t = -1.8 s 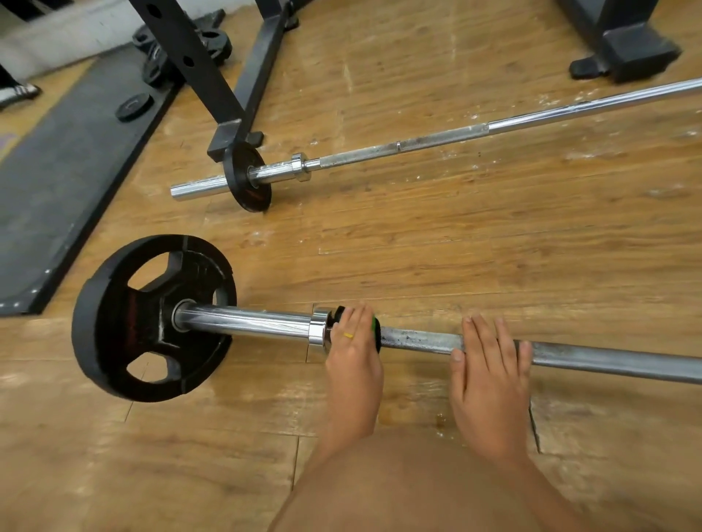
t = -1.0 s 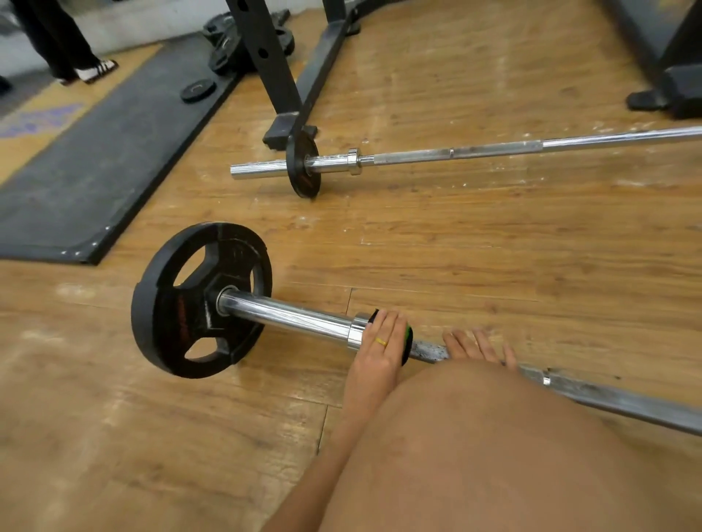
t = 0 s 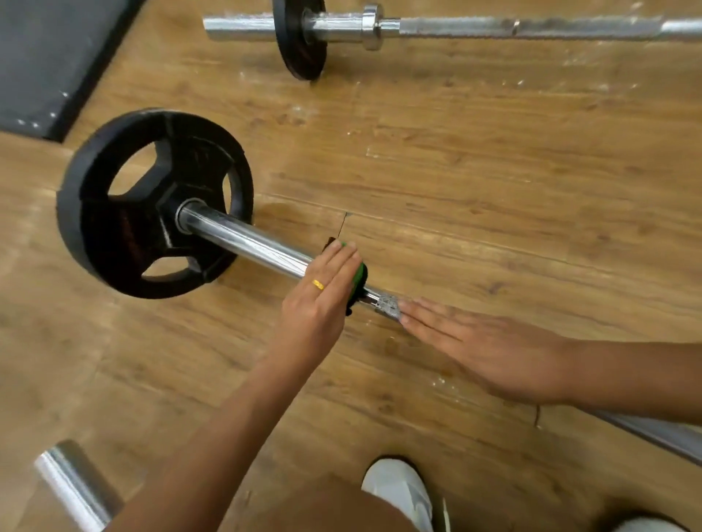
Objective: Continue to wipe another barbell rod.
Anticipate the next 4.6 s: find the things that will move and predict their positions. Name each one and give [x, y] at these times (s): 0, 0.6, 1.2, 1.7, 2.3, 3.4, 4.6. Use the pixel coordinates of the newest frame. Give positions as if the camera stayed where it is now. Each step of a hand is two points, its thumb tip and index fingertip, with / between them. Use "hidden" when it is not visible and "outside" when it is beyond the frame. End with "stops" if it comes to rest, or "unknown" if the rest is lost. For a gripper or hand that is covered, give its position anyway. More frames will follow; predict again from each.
green and black rag: [354, 277] [364, 266] [360, 262] [358, 264] [365, 234] [371, 205] [386, 188]
barbell with large black plate: [388, 306] [386, 300] [387, 299] [393, 284] [412, 249] [433, 212] [442, 198]
left hand: [335, 282]/[349, 256] [349, 270]/[361, 240] [345, 274]/[353, 239] [338, 275]/[353, 243] [344, 251]/[364, 210] [359, 228]/[376, 193] [364, 206]/[383, 157]
right hand: [466, 349]/[405, 312] [450, 346]/[397, 310] [446, 347]/[398, 306] [447, 332]/[407, 288] [466, 294]/[427, 245] [462, 269]/[456, 201] [471, 256]/[463, 185]

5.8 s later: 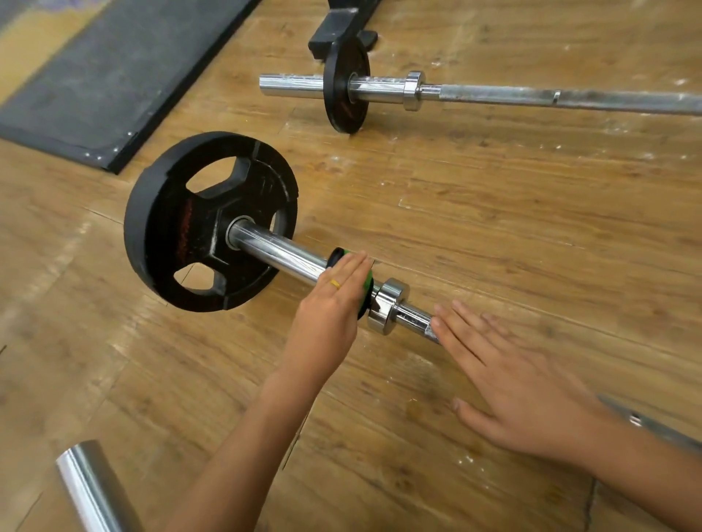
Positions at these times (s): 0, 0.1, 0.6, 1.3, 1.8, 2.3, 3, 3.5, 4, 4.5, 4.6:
green and black rag: [362, 283] [364, 290] [354, 315] [346, 323] [348, 297] [354, 309] [338, 285] [325, 277] [322, 279] [340, 278] [345, 278]
barbell with large black plate: [428, 327] [425, 331] [414, 351] [408, 362] [411, 357] [418, 345] [424, 335] [422, 334] [422, 329] stops
left hand: [345, 297]/[364, 260] [350, 302]/[370, 266] [334, 330]/[360, 290] [329, 344]/[354, 304] [332, 305]/[348, 270] [335, 327]/[360, 290] [332, 295]/[341, 265] [330, 283]/[329, 264] [327, 286]/[319, 263] [343, 289]/[346, 268] [347, 290]/[350, 269]
right hand: [449, 396]/[441, 315] [447, 402]/[439, 320] [441, 430]/[428, 346] [442, 441]/[421, 359] [444, 433]/[423, 354] [449, 422]/[430, 342] [451, 396]/[434, 327] [445, 375]/[432, 318] [441, 368]/[430, 311] stops

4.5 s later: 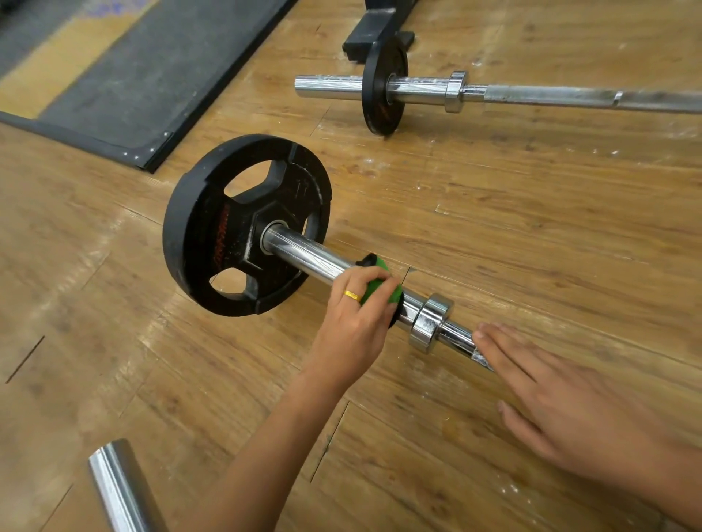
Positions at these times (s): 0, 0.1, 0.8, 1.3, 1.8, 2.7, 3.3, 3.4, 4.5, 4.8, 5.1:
green and black rag: [382, 286] [387, 287] [384, 284] [375, 284] [389, 321] [333, 310] [331, 278] [355, 291] [351, 251] [329, 240] [343, 254]
barbell with large black plate: [472, 346] [472, 345] [469, 346] [466, 354] [455, 372] [438, 395] [453, 372] [454, 368] [507, 356] [505, 352] [494, 345]
left hand: [385, 299]/[388, 276] [389, 300]/[392, 278] [374, 289]/[383, 272] [371, 283]/[376, 272] [385, 327]/[391, 308] [330, 309]/[335, 294] [329, 274]/[334, 269] [350, 288]/[356, 282] [346, 249]/[352, 244] [327, 239]/[327, 229] [343, 253]/[341, 239]
right hand: [498, 388]/[479, 324] [498, 387]/[480, 325] [497, 404]/[477, 331] [494, 414]/[477, 338] [480, 435]/[464, 361] [471, 459]/[451, 392] [487, 428]/[465, 365] [490, 432]/[468, 361] [391, 311]/[414, 282] [388, 308]/[418, 278] [379, 299]/[408, 268]

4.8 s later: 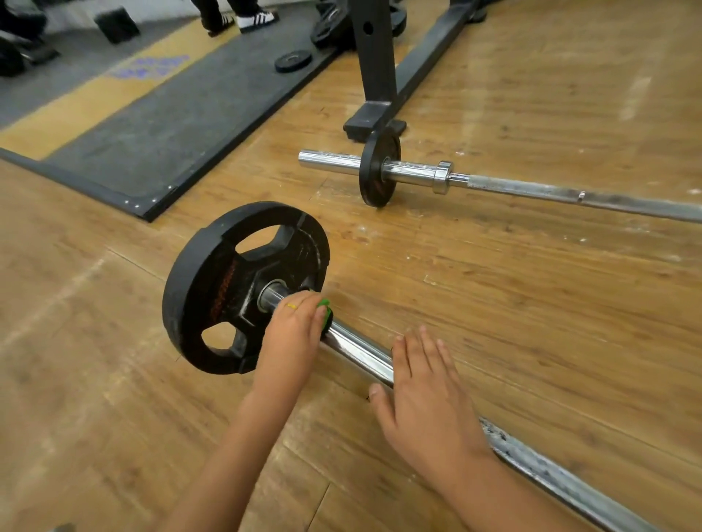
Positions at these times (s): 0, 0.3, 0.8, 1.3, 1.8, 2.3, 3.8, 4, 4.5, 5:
green and black rag: [322, 308] [336, 324] [302, 288] [305, 283] [332, 283] [335, 279] [388, 311] [396, 296] [406, 296] [409, 296]
barbell with large black plate: [494, 438] [483, 430] [485, 420] [496, 406] [509, 390] [504, 374] [508, 386] [511, 385] [515, 381] [519, 373]
left hand: [321, 308]/[321, 297] [335, 324]/[334, 309] [297, 288]/[297, 277] [305, 293]/[303, 272] [330, 292]/[330, 270] [335, 293]/[336, 267] [381, 325]/[392, 297] [390, 298]/[401, 271] [401, 292]/[408, 281] [404, 288]/[401, 289]
right hand: [378, 384]/[407, 352] [369, 374]/[398, 341] [374, 357]/[400, 326] [380, 337]/[399, 306] [392, 330]/[406, 302] [393, 336]/[399, 293] [566, 423]/[561, 359] [610, 456]/[620, 391] [663, 468]/[701, 409] [670, 454]/outside

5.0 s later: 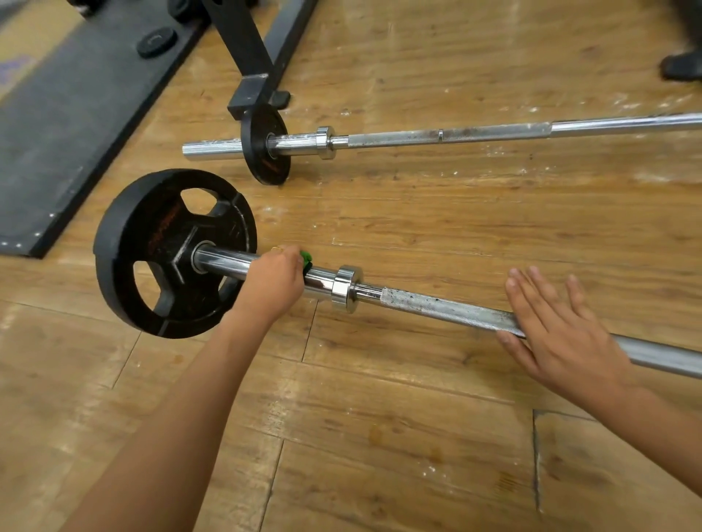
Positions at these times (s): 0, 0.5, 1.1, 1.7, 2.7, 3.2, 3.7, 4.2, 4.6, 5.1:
green and black rag: [304, 261] [305, 261] [304, 273] [315, 279] [316, 336] [309, 345] [307, 333] [307, 248] [276, 141] outside
barbell with large black plate: [400, 299] [403, 291] [404, 285] [401, 296] [400, 354] [397, 363] [402, 360] [410, 360] stops
left hand: [296, 255]/[296, 257] [299, 256]/[299, 256] [303, 284]/[308, 260] [305, 287]/[316, 268] [310, 353]/[319, 325] [307, 359]/[314, 332] [297, 358]/[305, 321] [279, 297]/[304, 230] [194, 263]/[272, 111] outside
right hand: [504, 325]/[522, 272] [506, 307]/[515, 255] [504, 288]/[505, 249] [503, 299]/[505, 267] [516, 372]/[523, 324] [515, 384]/[519, 339] [496, 362]/[488, 317] [445, 239]/[424, 201] [508, 43]/[461, 24] outside

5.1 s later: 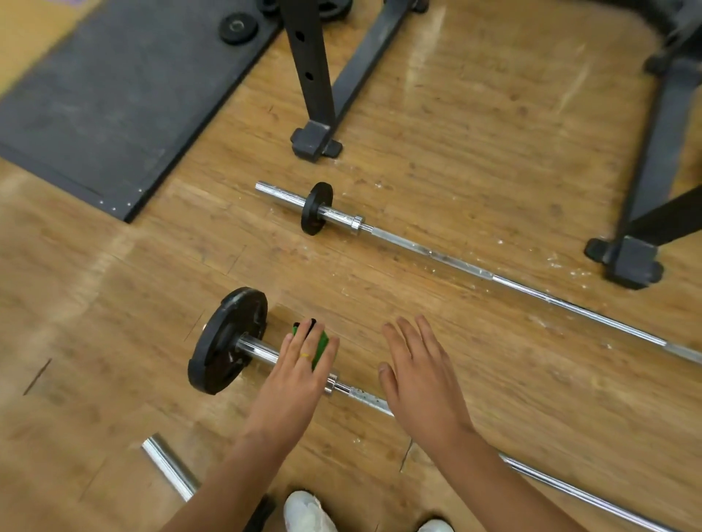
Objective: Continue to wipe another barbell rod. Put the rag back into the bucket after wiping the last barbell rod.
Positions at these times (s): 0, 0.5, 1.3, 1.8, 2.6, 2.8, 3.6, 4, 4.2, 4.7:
green and black rag: [315, 343] [270, 306] [291, 209] [269, 178] [294, 185] [293, 192] [278, 186] [278, 188] [266, 182] [277, 190]
left hand: [285, 393]/[323, 337] [228, 356]/[273, 302] [275, 231]/[300, 200] [251, 187]/[275, 177] [286, 194]/[297, 181] [286, 199]/[295, 190] [276, 192]/[279, 185] [274, 192]/[278, 184] [264, 186]/[266, 179] [273, 198]/[278, 189]
right hand: [387, 368]/[391, 331] [339, 300]/[346, 266] [373, 224]/[374, 206] [378, 218]/[379, 202] [362, 216]/[368, 212] [363, 216]/[367, 211] [362, 215]/[366, 210] [329, 207]/[336, 207] stops

